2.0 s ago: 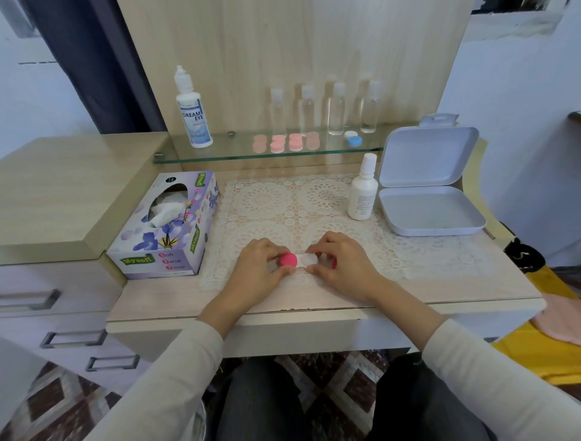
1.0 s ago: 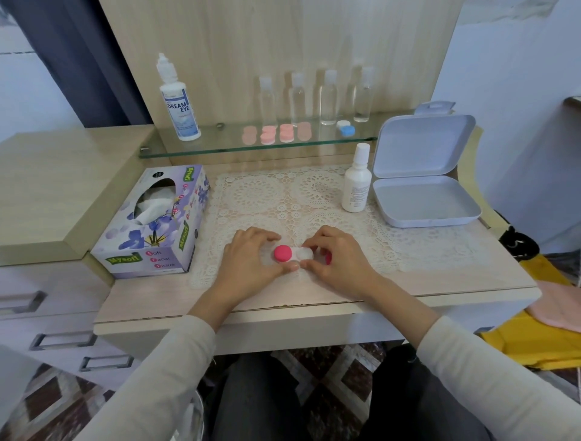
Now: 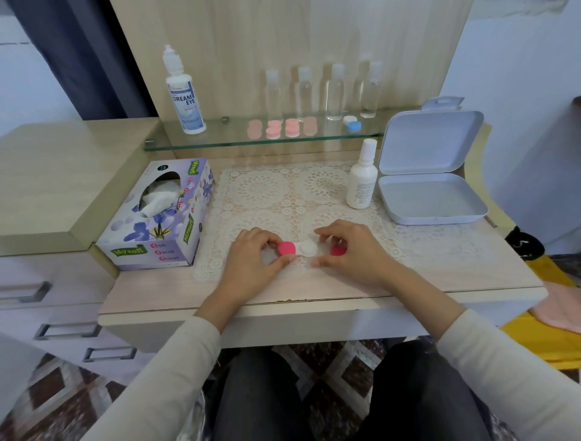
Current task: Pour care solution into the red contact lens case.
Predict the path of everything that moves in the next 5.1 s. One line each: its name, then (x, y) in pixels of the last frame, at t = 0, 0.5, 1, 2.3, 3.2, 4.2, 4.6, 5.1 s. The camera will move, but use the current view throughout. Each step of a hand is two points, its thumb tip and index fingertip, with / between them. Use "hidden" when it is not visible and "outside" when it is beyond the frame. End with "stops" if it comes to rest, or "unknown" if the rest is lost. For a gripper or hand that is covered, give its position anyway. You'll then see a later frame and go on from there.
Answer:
white base of red contact lens case: (299, 249) (298, 251) (298, 251) (298, 254) (304, 240) (335, 118) (332, 123) (330, 128)
red lens case cap: (286, 248) (287, 250) (287, 250) (287, 251) (295, 233) (333, 113) (325, 119) (330, 119)
red lens case cap: (338, 250) (331, 246) (307, 247) (308, 252) (313, 242) hidden hidden (330, 127)
left hand: (298, 254)/(284, 243) (293, 256)/(290, 237) (296, 254)/(291, 238) (294, 254)/(291, 239) (283, 234)/(279, 219) (283, 224)/(273, 204) stops
right hand: (306, 262)/(311, 231) (328, 251)/(324, 242) (303, 248)/(302, 245) (301, 263)/(298, 241) (311, 246)/(307, 241) (332, 119)/(346, 121) (326, 127)/(340, 127) (336, 111)/(346, 113)

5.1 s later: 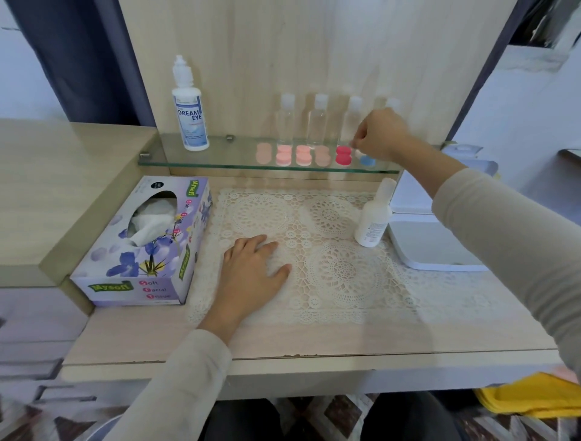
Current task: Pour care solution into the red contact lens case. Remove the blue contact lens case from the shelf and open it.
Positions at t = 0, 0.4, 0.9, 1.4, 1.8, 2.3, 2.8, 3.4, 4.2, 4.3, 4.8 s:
translucent base of blue contact lens case: hidden hidden hidden (346, 213) (320, 290) (312, 295) (313, 298) (313, 298) (306, 295) stops
white lens case cap: (360, 153) (360, 152) (362, 144) (336, 207) (309, 284) (300, 293) (303, 296) (303, 297) (278, 301) stops
blue lens case cap: (368, 161) (369, 162) (363, 185) (355, 215) (331, 286) (321, 291) stops
left hand: (290, 259)/(277, 234) (290, 259)/(278, 234) (288, 259)/(277, 235) (285, 260)/(283, 248) (307, 291)/(312, 265) (299, 292)/(307, 274) (316, 302)/(300, 277) (295, 299)/(308, 274) (312, 308)/(296, 277) (309, 301)/(300, 279) (305, 301)/(300, 283)
right hand: (352, 143)/(360, 146) (359, 160)/(383, 153) (359, 154)/(379, 154) (345, 221)/(346, 214) (329, 288)/(320, 281) (317, 290)/(306, 282) (315, 296)/(310, 290) (315, 299)/(312, 292) (311, 296)/(307, 280) (308, 297)/(304, 279) (313, 298)/(311, 286)

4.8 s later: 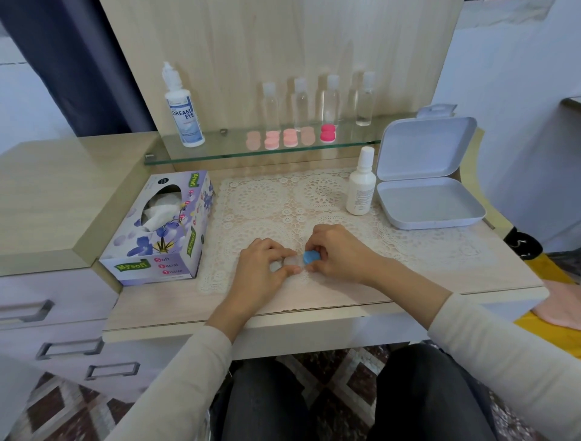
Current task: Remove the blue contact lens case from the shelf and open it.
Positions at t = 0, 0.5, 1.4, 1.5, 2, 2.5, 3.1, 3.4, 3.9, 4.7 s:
translucent base of blue contact lens case: (300, 261) (301, 261) (301, 261) (301, 261) (305, 255) (394, 215) (425, 197) (420, 194) (423, 192) (389, 195)
blue lens case cap: (311, 257) (311, 257) (331, 259) stops
left hand: (300, 266)/(296, 252) (300, 264)/(294, 248) (300, 267)/(294, 252) (300, 267)/(294, 252) (298, 262)/(291, 245) (348, 245)/(343, 230) (351, 251)/(347, 235) (350, 251)/(346, 234) (350, 251)/(346, 234) (334, 241)/(331, 227)
right hand: (308, 263)/(306, 254) (312, 262)/(301, 249) (311, 265)/(311, 243) (307, 265)/(306, 244) (311, 259)/(311, 248) (394, 225)/(402, 214) (428, 195)/(420, 182) (431, 191)/(415, 179) (433, 187)/(412, 176) (390, 195)/(398, 186)

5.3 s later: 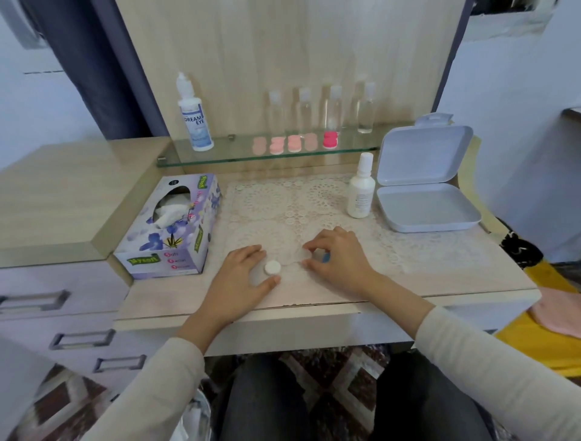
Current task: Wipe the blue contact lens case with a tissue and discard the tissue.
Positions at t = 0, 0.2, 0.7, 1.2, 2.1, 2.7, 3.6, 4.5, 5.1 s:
white tissue: (171, 215) (171, 215) (171, 215) (174, 210) (261, 209) (292, 230) (281, 241) (285, 248) (264, 259)
left hand: (279, 272)/(267, 244) (267, 257)/(261, 238) (169, 210)/(160, 201) (167, 203)/(164, 207) (261, 195)/(254, 196) (288, 249)/(284, 228) (281, 229)/(272, 231) (293, 247)/(283, 222) (267, 242)/(270, 237)
right hand: (300, 257)/(301, 245) (295, 244)/(299, 234) (262, 232)/(260, 224) (258, 233)/(254, 223) (275, 180)/(271, 209) (297, 218)/(293, 206) (282, 221)/(291, 238) (296, 250)/(285, 232) (301, 264)/(304, 235)

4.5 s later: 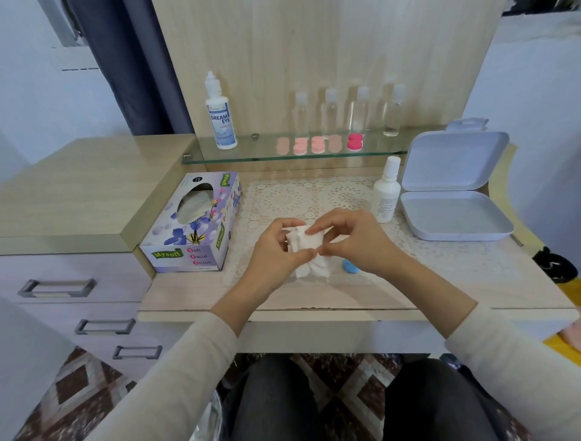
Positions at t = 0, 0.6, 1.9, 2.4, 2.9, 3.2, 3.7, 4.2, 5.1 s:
white tissue: (307, 250) (285, 261) (306, 263) (304, 262) (302, 261) (301, 264) (299, 266) (276, 249) (367, 246)
left hand: (315, 250)/(306, 223) (288, 243)/(292, 238) (308, 265)/(309, 263) (305, 263)/(312, 258) (305, 265)/(309, 259) (303, 264)/(306, 258) (306, 265)/(304, 262) (289, 240)/(286, 237) (317, 262)/(314, 242)
right hand: (318, 253)/(307, 234) (321, 267)/(324, 238) (329, 269)/(324, 260) (327, 269)/(322, 257) (326, 269)/(321, 257) (325, 270)/(320, 258) (324, 270)/(320, 258) (324, 269)/(322, 253) (357, 232)/(368, 237)

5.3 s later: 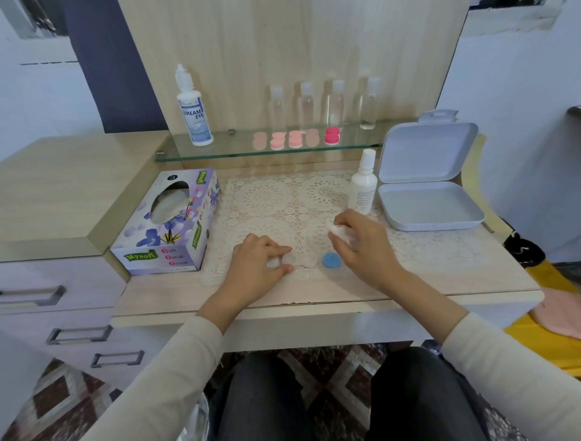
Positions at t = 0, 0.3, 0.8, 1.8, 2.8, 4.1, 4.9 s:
translucent base of blue contact lens case: (300, 259) (296, 258) (294, 257) (292, 257) (291, 251) (321, 219) (312, 241)
white tissue: (341, 234) (310, 248) (313, 256) (315, 254) (346, 233) (281, 244) (285, 257)
left hand: (295, 260)/(291, 240) (296, 261)/(291, 247) (297, 262)/(290, 252) (294, 262)/(288, 251) (285, 247)/(277, 235) (280, 229)/(277, 227) (298, 243)/(294, 241)
right hand: (331, 233)/(335, 232) (308, 255)/(308, 252) (310, 259)/(306, 259) (309, 262)/(308, 256) (338, 222)/(334, 206) (327, 220)/(326, 217) (313, 242)/(309, 235)

